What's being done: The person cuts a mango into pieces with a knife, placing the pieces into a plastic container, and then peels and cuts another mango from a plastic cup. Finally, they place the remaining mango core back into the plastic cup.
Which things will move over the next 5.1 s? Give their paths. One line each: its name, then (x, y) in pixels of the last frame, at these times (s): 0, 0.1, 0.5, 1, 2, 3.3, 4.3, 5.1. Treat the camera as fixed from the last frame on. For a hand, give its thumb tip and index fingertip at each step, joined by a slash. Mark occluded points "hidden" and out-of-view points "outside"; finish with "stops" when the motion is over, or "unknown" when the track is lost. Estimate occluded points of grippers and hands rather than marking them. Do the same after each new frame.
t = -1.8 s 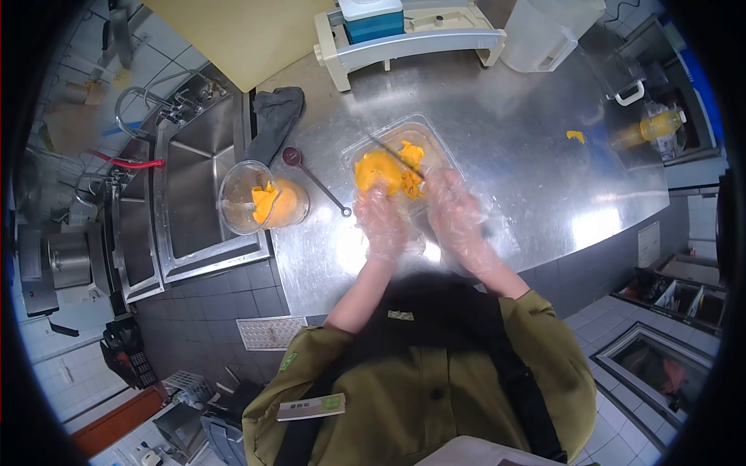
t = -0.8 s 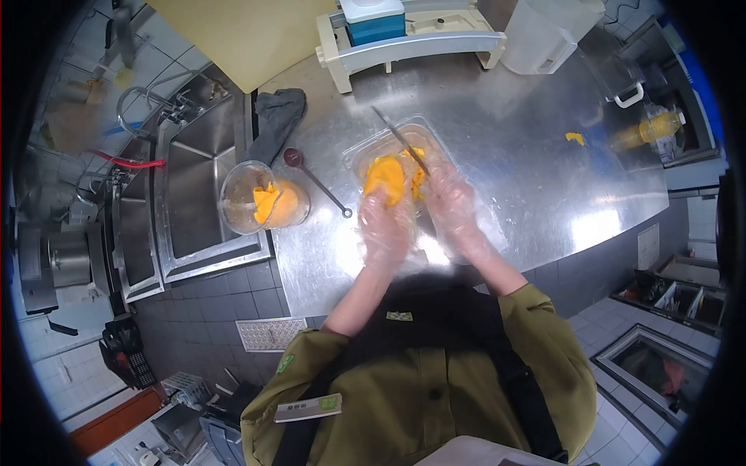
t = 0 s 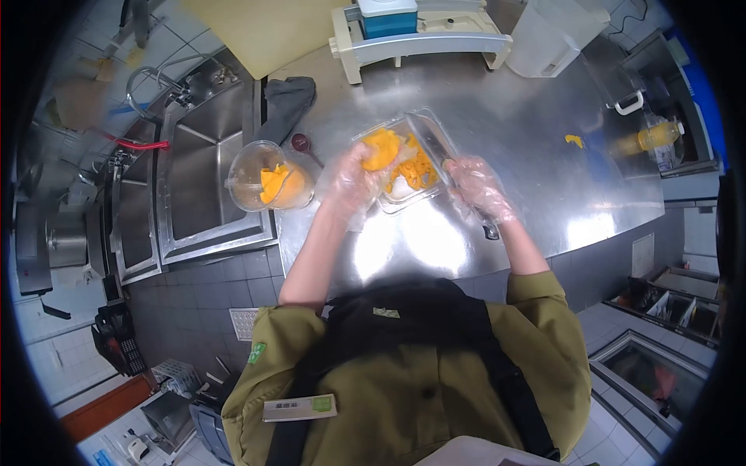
black-handled kitchen knife: (446, 165) (436, 169) (436, 161) (425, 156) (410, 133) (235, 255) (225, 204) (224, 192)
mango piece: (380, 149) (384, 155) (347, 165) (279, 173) hidden hidden hidden hidden
mango piece: hidden hidden hidden hidden (222, 159) (227, 213) (200, 177) (185, 191)
left hand: (374, 146)/(386, 138) (379, 157)/(387, 147) (340, 179)/(334, 165) (273, 181)/(266, 177) (215, 162)/(220, 145) (232, 231)/(240, 205) (188, 199)/(211, 158) (160, 203)/(193, 142)
right hand: (446, 162)/(449, 181) (441, 163)/(439, 179) (439, 162)/(436, 173) (427, 156)/(427, 165) (417, 152)/(414, 132) (273, 213)/(224, 214) (271, 187)/(217, 183) (269, 184)/(218, 178)

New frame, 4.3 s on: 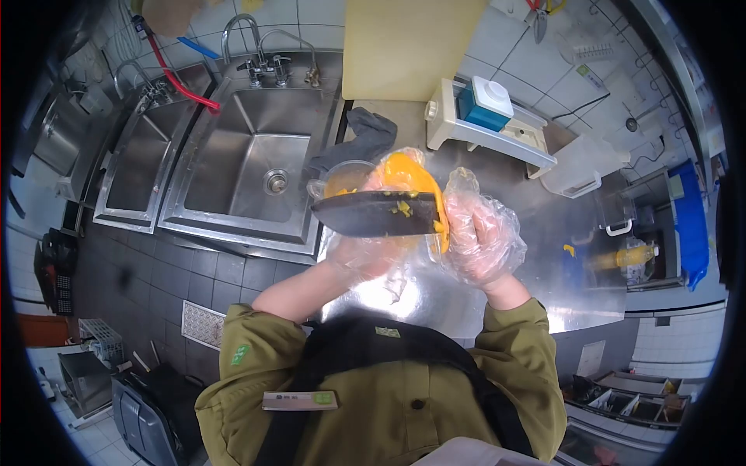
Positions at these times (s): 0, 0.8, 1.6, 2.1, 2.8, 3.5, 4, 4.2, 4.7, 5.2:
black-handled kitchen knife: (410, 214) (397, 202) (364, 147) (414, 179) (388, 210) (372, 170) (389, 178) (390, 166) (500, 205) (519, 227)
mango piece: (403, 178) (391, 182) (343, 187) (347, 178) (384, 181) (369, 201) (302, 217) (302, 193) (460, 214) (501, 225)
left hand: (391, 191)/(412, 167) (372, 178)/(406, 142) (338, 187)/(357, 156) (337, 162)/(356, 155) (354, 177)/(374, 170) (362, 194)/(380, 164) (298, 205)/(310, 195) (292, 189)/(305, 177) (455, 207)/(464, 198) (505, 207)/(512, 210)
right hand: (453, 220)/(444, 198) (439, 215)/(428, 191) (377, 173)/(373, 155) (424, 194)/(416, 172) (435, 219)/(415, 196) (402, 197)/(392, 171) (407, 174)/(405, 163) (413, 167)/(414, 153) (506, 223)/(509, 208) (524, 248)/(529, 235)

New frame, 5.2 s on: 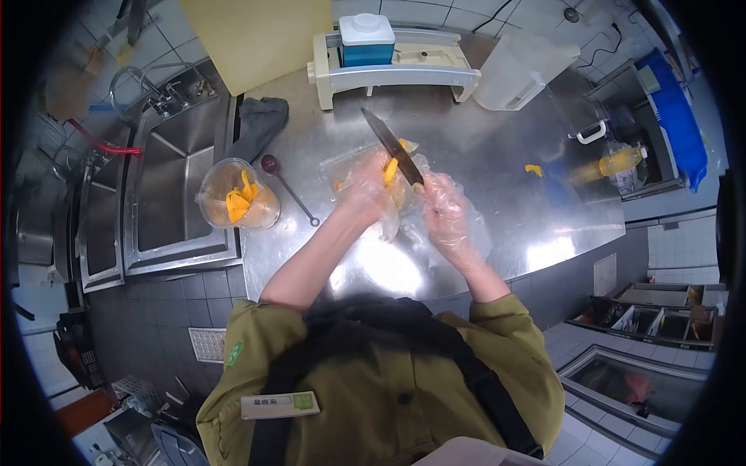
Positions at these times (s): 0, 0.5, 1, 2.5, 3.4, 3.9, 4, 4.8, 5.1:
black-handled kitchen knife: (408, 167) (404, 173) (392, 175) (385, 186) (397, 182) (410, 166) (398, 172) (388, 178) (399, 173)
mango piece: (390, 170) (379, 166) (372, 183) (372, 187) (373, 187) (376, 183) (378, 184) (375, 170) (376, 175)
left hand: (387, 147)/(402, 147) (367, 156)/(381, 153) (361, 170)/(376, 167) (369, 178)/(373, 164) (366, 178)/(378, 176) (367, 170)/(376, 171) (373, 166)/(381, 164) (369, 159)/(374, 153) (370, 170)/(376, 158)
right hand: (426, 190)/(425, 172) (418, 193)/(412, 179) (410, 189)/(402, 174) (414, 201)/(406, 184) (410, 199)/(408, 187) (417, 187)/(412, 180) (413, 187)/(410, 181) (406, 196)/(403, 182) (411, 197)/(407, 178)

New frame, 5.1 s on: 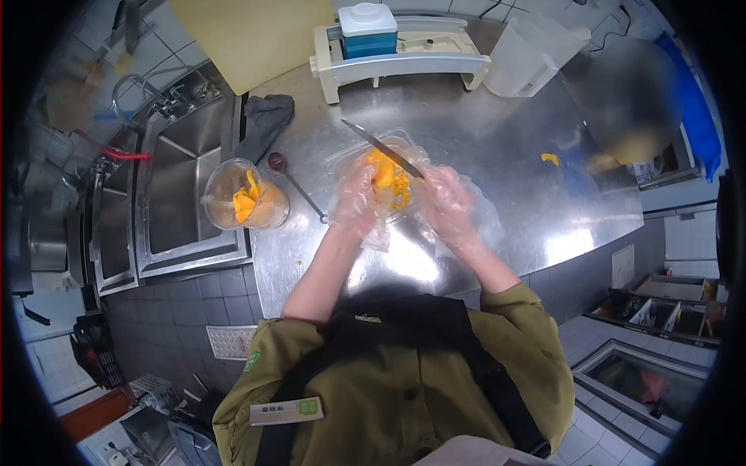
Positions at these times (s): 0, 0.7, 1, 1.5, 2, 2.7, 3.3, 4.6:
black-handled kitchen knife: (407, 167) (386, 185) (398, 181) (400, 182) (392, 192) (380, 201) (385, 191) (375, 180)
mango piece: (384, 169) (375, 172) (371, 186) (374, 189) (377, 183) (373, 179) (364, 181) (367, 183)
left hand: (376, 164)/(383, 151) (368, 160)/(384, 156) (366, 176)/(378, 168) (368, 179)/(379, 170) (366, 171)/(386, 165) (360, 155)/(378, 157) (348, 162)/(364, 158) (346, 166)/(372, 157)
right hand: (420, 191)/(415, 172) (418, 199)/(402, 184) (423, 199)/(412, 180) (422, 198)/(410, 177) (421, 207)/(407, 190) (408, 217)/(397, 195) (409, 214)/(402, 192) (397, 203)/(392, 175)

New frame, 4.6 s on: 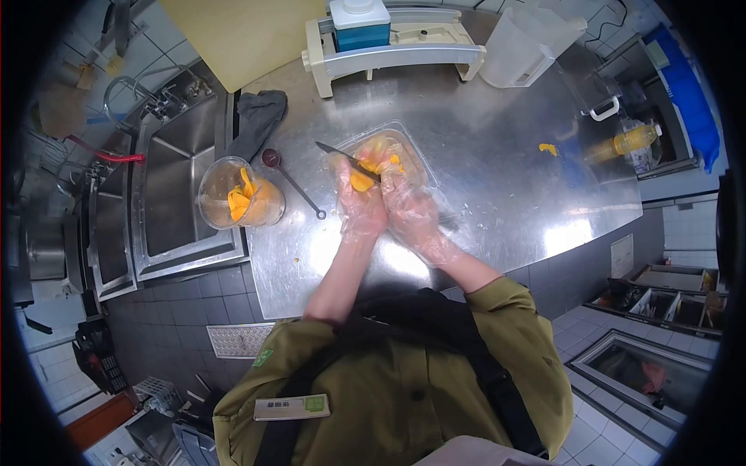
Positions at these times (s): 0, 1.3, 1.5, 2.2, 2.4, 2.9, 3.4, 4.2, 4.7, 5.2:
black-handled kitchen knife: (371, 174) (420, 176) (413, 175) (376, 167) (377, 168) (381, 170) (365, 169) (276, 185) (262, 180) (255, 165)
mango piece: (362, 177) (365, 191) (347, 186) (259, 193) (265, 189) hidden hidden hidden hidden hidden
mango piece: hidden hidden hidden hidden hidden (247, 192) (192, 177) (198, 201) (179, 207) (183, 200)
left hand: (341, 160)/(367, 150) (367, 193)/(378, 166) (356, 187)/(363, 159) (252, 187)/(245, 189) (259, 187)/(254, 191) (250, 187)/(241, 184) (173, 180)/(192, 164) (175, 187)/(198, 173) (171, 216)/(191, 177) (167, 185)/(196, 170)
right hand: (394, 197)/(389, 168) (435, 188)/(442, 201) (425, 181)/(427, 189) (386, 171)/(387, 181) (386, 173)/(383, 179) (390, 174)/(387, 181) (371, 174)/(373, 180) (278, 197)/(277, 180) (286, 181)/(279, 169) (268, 168)/(266, 154)

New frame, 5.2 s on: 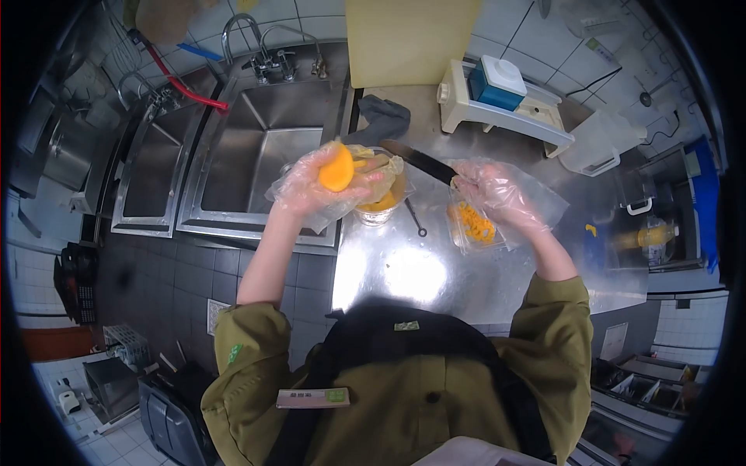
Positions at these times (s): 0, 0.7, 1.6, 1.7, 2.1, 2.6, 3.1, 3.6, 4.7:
black-handled kitchen knife: (443, 174) (434, 170) (513, 177) (526, 185) (549, 195) (560, 204) (552, 217) (545, 217) (544, 218)
mango piece: (337, 169) (332, 175) (438, 184) (457, 188) (490, 200) (506, 202) (505, 198) (508, 201) (504, 184)
left hand: (331, 147)/(360, 148) (324, 141)/(360, 149) (421, 146)/(460, 153) (441, 147)/(480, 162) (481, 157)/(508, 182) (503, 165)/(522, 187) (497, 163)/(518, 181) (504, 169)/(518, 186) (497, 164)/(505, 154)
right hand: (461, 182)/(454, 169) (453, 177)/(453, 174) (559, 194)/(538, 156) (570, 202)/(547, 164) (579, 218)/(567, 188) (590, 222)/(577, 192) (584, 229)/(572, 201) (574, 231)/(562, 205) (566, 238)/(555, 214)

